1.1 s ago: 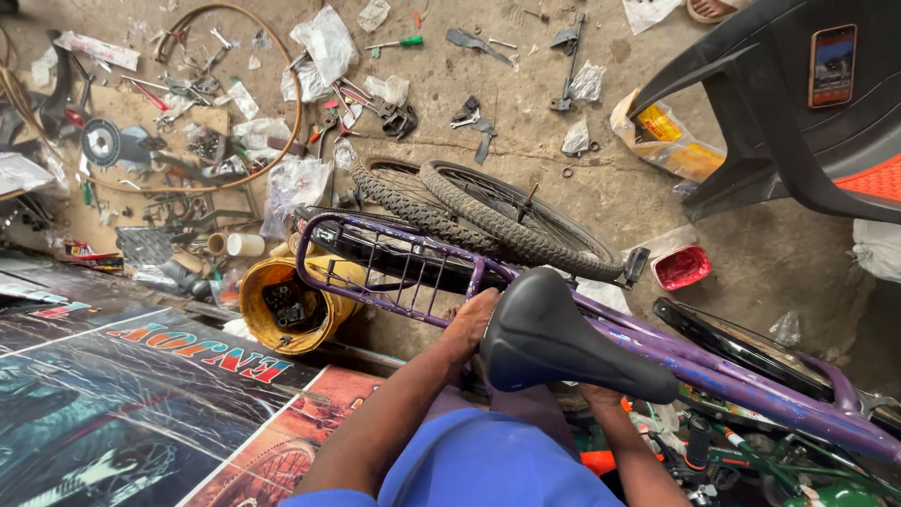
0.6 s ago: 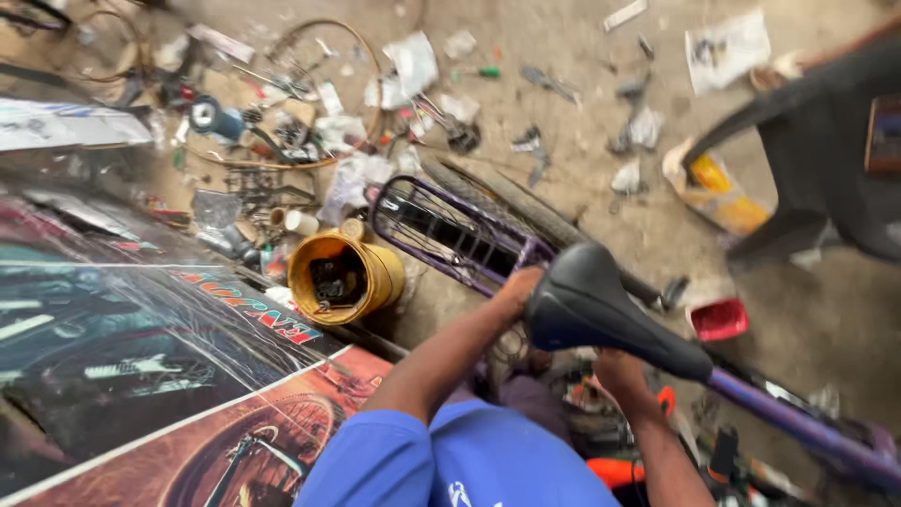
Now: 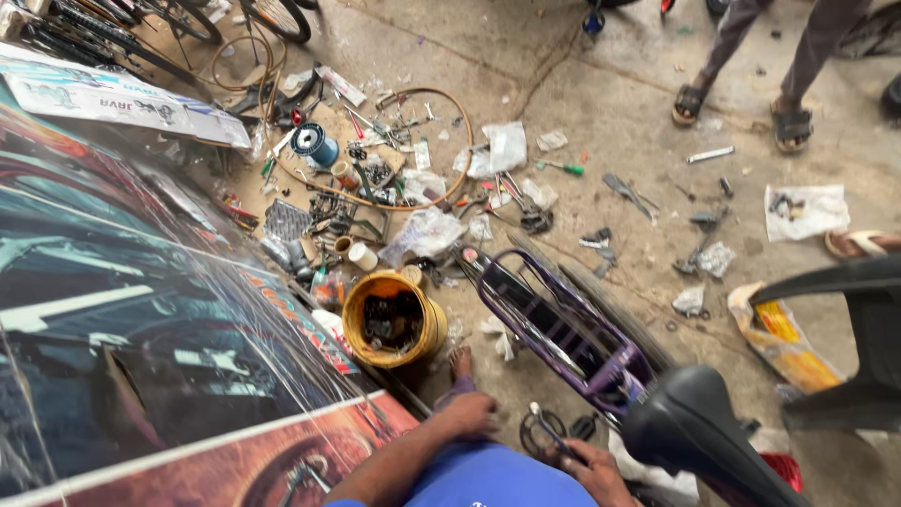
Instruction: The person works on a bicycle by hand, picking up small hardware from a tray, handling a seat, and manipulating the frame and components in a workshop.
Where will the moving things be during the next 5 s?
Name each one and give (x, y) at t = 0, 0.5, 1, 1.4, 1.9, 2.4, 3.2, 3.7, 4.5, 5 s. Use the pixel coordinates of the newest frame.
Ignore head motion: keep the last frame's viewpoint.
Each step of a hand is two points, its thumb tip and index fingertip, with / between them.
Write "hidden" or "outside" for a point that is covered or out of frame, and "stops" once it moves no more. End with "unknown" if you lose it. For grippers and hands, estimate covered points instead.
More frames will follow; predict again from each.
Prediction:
purple bicycle with black saddle and rear rack: (655, 408) (569, 339) (588, 345) (596, 355) (589, 316) (630, 292) (590, 239) (523, 184) hidden hidden
small metal socket wrench: (553, 431) (546, 253) (548, 253) (557, 269) (555, 271) (554, 268) (545, 249) (544, 224) (517, 126) (501, 71)
left hand: (496, 429)/(494, 411) (363, 314)/(359, 311) (339, 349)/(334, 354) (367, 322)/(363, 322) (417, 241)/(415, 240) (485, 223)/(489, 219) (402, 187)/(399, 188) (390, 142)/(387, 144) (332, 101)/(331, 107) (338, 13)/(336, 18)
right hand: (559, 462)/(548, 446) (548, 256)/(554, 259) (550, 257)/(557, 258) (553, 264)/(559, 264) (553, 267)/(558, 267) (550, 266)/(553, 261) (542, 245)/(549, 248) (539, 223)/(548, 227) (479, 122)/(485, 129) (477, 62)/(483, 72)

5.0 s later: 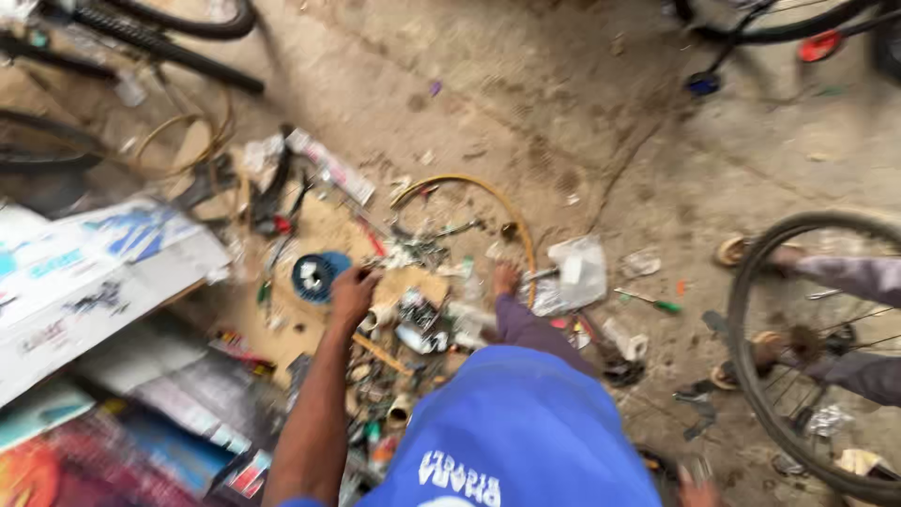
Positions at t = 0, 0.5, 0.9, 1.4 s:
small metal socket wrench: (695, 472) (636, 307) (605, 232) hidden
left hand: (377, 265)/(370, 262) (371, 326)/(367, 324) (313, 275)/(311, 280) (193, 143)/(191, 156)
right hand: (631, 391)/(632, 385) (610, 306)/(610, 304) (584, 224)/(588, 228) (368, 271)/(375, 279)

